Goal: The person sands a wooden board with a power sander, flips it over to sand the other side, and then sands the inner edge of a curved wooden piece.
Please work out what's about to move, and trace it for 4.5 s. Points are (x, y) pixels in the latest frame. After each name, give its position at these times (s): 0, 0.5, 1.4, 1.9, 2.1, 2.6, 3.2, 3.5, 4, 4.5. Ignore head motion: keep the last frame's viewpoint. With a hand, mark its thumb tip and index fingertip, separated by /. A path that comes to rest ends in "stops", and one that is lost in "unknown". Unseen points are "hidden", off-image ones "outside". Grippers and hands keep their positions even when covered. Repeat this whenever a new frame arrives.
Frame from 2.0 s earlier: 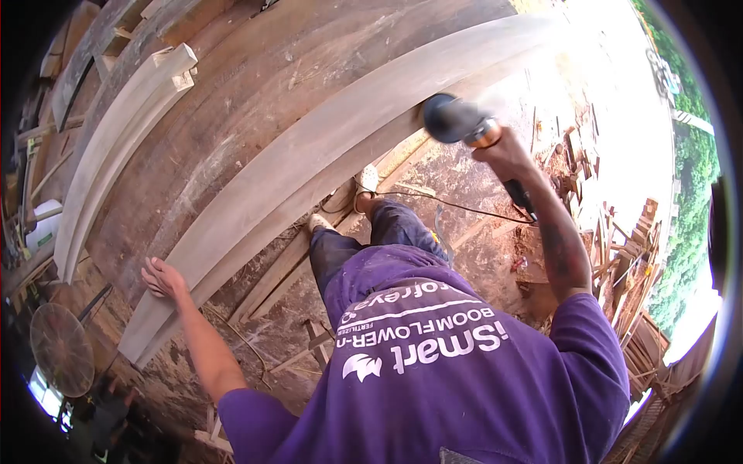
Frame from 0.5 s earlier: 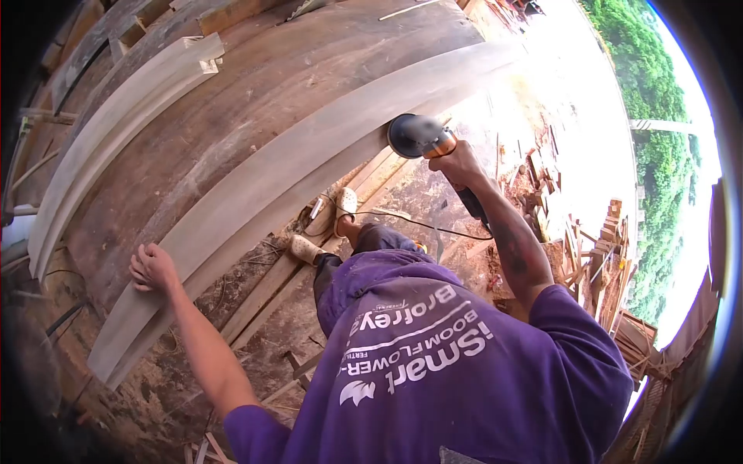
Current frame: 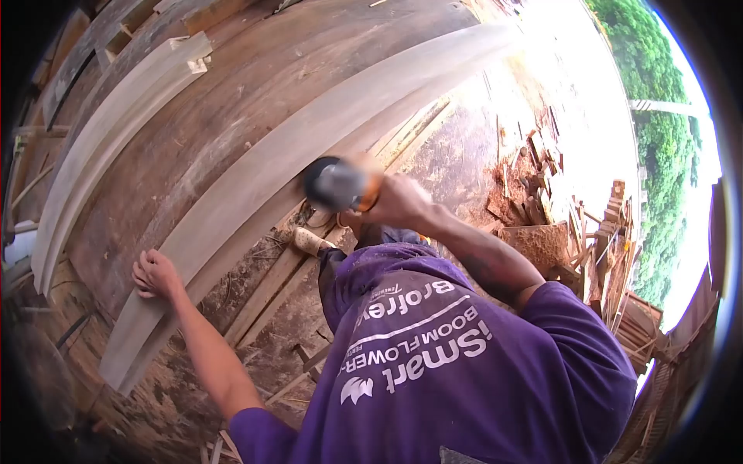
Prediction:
orange and gray power sander: (358, 191) (430, 135) (434, 130) (510, 82) (522, 76) (488, 97) (535, 66) stops
long pale wooden board: (284, 165) (280, 174) (309, 148) (391, 98) (389, 95) (371, 96) (363, 109) (377, 104) stops
left hand: (149, 254)/(142, 253) (149, 253)/(143, 251) (145, 253)/(137, 256) (261, 113)/(233, 115) (276, 99)/(251, 101) (277, 97)/(257, 103) (252, 116)/(224, 135) (287, 93)/(256, 126) (292, 90)/(261, 119) (284, 110)/(254, 130)
right hand: (368, 211)/(370, 193) (423, 157)/(426, 151) (437, 150)/(436, 137) (509, 92)/(508, 88) (518, 84)/(517, 84) (495, 106)/(495, 104) (536, 72)/(534, 72) (540, 66)/(538, 66) stops

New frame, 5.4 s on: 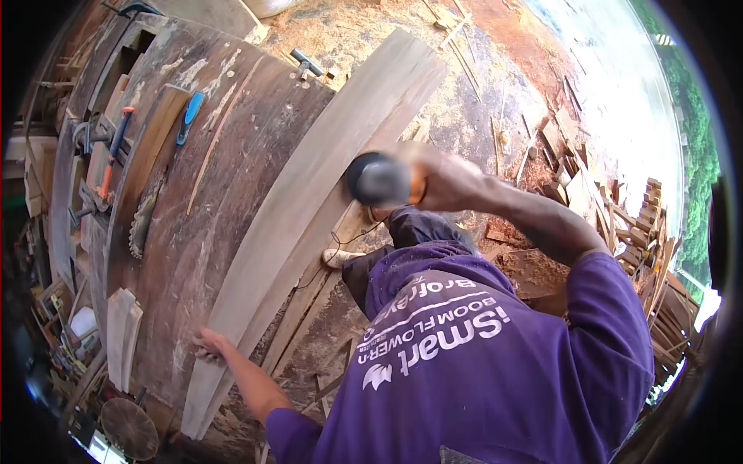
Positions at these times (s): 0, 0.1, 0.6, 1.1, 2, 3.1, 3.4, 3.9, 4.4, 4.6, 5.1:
orange and gray power sander: (404, 182) (391, 195) (477, 90) (448, 139) (292, 325) (409, 184) (474, 108) (508, 86) (494, 96) (481, 111) (490, 95)
long pale wooden board: (267, 253) (267, 256) (281, 240) (280, 263) (250, 288) (282, 256) (294, 240) (299, 242) (301, 239) (299, 238) (294, 234)
left hand: (197, 328)/(193, 338) (197, 327)/(192, 338) (198, 328)/(192, 338) (198, 328)/(190, 342) (196, 325)/(188, 319) (196, 331)/(187, 322) (196, 335)/(187, 327) (196, 342)/(188, 337) (197, 343)/(192, 341) stops
right hand: (420, 199)/(417, 180) (407, 214)/(407, 193) (480, 112)/(474, 101) (445, 162)/(441, 148) (302, 340)/(303, 324) (411, 211)/(411, 189) (467, 134)/(471, 122) (498, 102)/(501, 100) (486, 115)/(486, 109) (477, 129)/(479, 121) (485, 118)/(487, 113)

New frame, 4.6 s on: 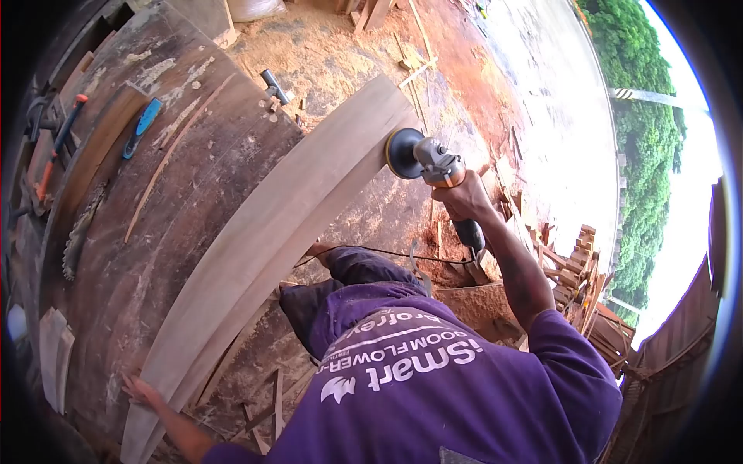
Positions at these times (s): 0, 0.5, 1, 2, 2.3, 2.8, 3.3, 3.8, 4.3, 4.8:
orange and gray power sander: (445, 174) (456, 159) (403, 221) (248, 370) (331, 298) (253, 375) (186, 437) (207, 425) (217, 416) (177, 450)
long pale wooden board: (232, 269) (228, 264) (232, 275) (184, 330) (192, 318) (173, 358) (161, 380) (160, 380) (157, 388) (154, 400)
left hand: (131, 376)/(125, 373) (132, 375)/(125, 371) (135, 375)/(127, 371) (125, 371)/(112, 362) (126, 370)/(114, 360) (126, 384)/(114, 373) (112, 407)/(103, 399) (115, 405)/(105, 397) (116, 407)/(105, 398) (118, 414)/(110, 402)
right hand: (438, 191)/(440, 183) (446, 181)/(448, 176) (396, 240)/(398, 226) (257, 387)/(252, 366) (324, 318)/(330, 297) (255, 389)/(255, 370) (195, 447)/(188, 433) (213, 434)/(209, 422) (221, 427)/(218, 412) (188, 459)/(183, 447)

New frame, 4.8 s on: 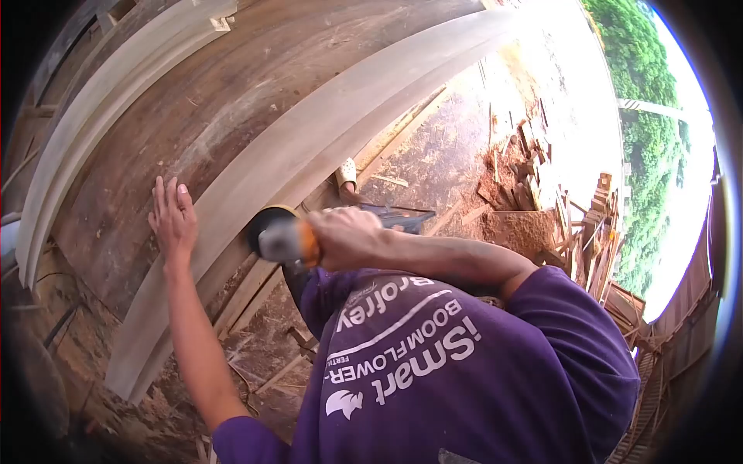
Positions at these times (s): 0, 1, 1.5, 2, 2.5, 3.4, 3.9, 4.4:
orange and gray power sander: (306, 240) (515, 157) (517, 198) (525, 134) (444, 40) (537, 14) hidden hidden
long pale wooden board: (290, 157) (345, 115) (358, 90) (298, 86) (300, 68) (376, 65) hidden hidden
left hand: (183, 189)/(172, 177) (338, 184)/(335, 137) (303, 177)/(322, 124) (267, 120)/(272, 74) (271, 118)/(277, 75) (270, 123)/(268, 87) unknown
right hand: (327, 255)/(326, 227) (504, 167)/(504, 168) (504, 203)/(504, 202) (507, 148)/(508, 142) (442, 62)/(445, 55) (534, 19)/(533, 20) unknown

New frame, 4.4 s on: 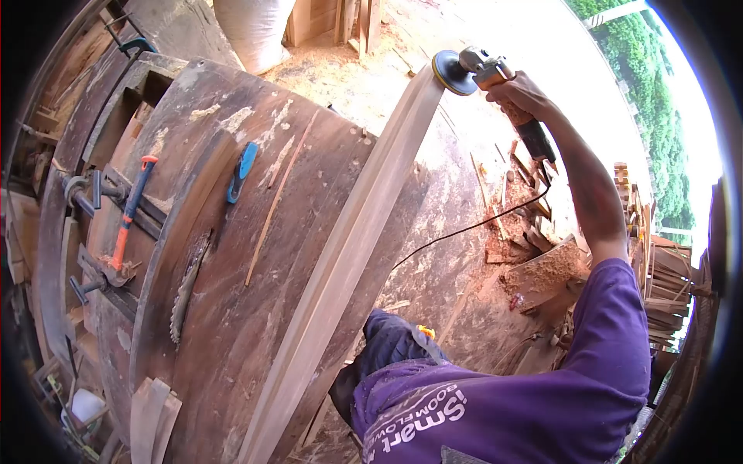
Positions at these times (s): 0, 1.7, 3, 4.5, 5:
orange and gray power sander: hidden hidden outside hidden (333, 393)

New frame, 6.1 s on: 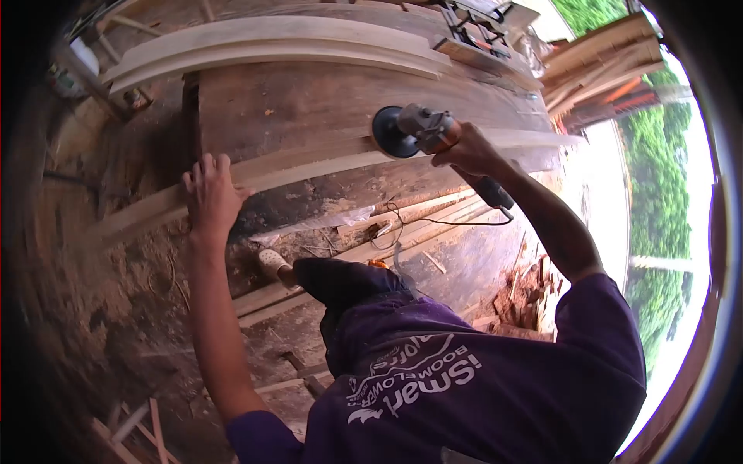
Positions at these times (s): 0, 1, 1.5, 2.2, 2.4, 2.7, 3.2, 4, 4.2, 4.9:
orange and gray power sander: (442, 136) (264, 181) (107, 244) (115, 256) (168, 244) (278, 199) (92, 265) (436, 173) (483, 166) (422, 158)
long pale wooden board: (354, 153) (237, 155) (167, 191) (205, 178) (226, 172) (237, 187) (235, 189) (337, 190) (360, 188) (416, 148)
left hand: (245, 189)/(224, 165) (90, 247)/(95, 228) (105, 221)/(125, 232) (119, 223)/(127, 234) (118, 223)/(125, 233) (125, 224)/(131, 234) (124, 228)/(134, 228) (109, 254)/(106, 229) (105, 245)/(104, 226) (184, 216)/(191, 163)
right hand: (436, 162)/(435, 146) (248, 207)/(260, 187) (102, 265)/(110, 236) (109, 277)/(118, 242) (157, 268)/(173, 241) (257, 228)/(271, 226) (89, 277)/(98, 253) (414, 190)/(428, 183) (467, 179)/(474, 182) (417, 173)/(418, 162)

